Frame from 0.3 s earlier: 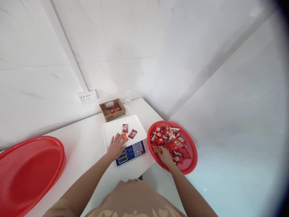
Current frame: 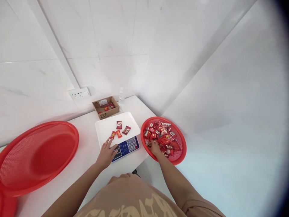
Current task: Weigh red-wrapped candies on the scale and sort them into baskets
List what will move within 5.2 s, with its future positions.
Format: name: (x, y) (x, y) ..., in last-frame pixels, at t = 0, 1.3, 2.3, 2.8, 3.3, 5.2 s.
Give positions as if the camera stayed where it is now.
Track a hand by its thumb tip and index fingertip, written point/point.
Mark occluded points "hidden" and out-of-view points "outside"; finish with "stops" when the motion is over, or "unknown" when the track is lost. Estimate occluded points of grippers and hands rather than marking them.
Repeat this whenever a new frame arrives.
left hand: (116, 150)/(118, 145) (107, 156)/(108, 151) (98, 155)/(99, 150) (97, 157)/(97, 152) (99, 158)/(100, 153) (102, 159)/(103, 154)
right hand: (148, 146)/(150, 140) (144, 139)/(143, 139) (128, 135)/(125, 131) (149, 148)/(147, 144) (149, 140)/(153, 134) (153, 152)/(152, 148)

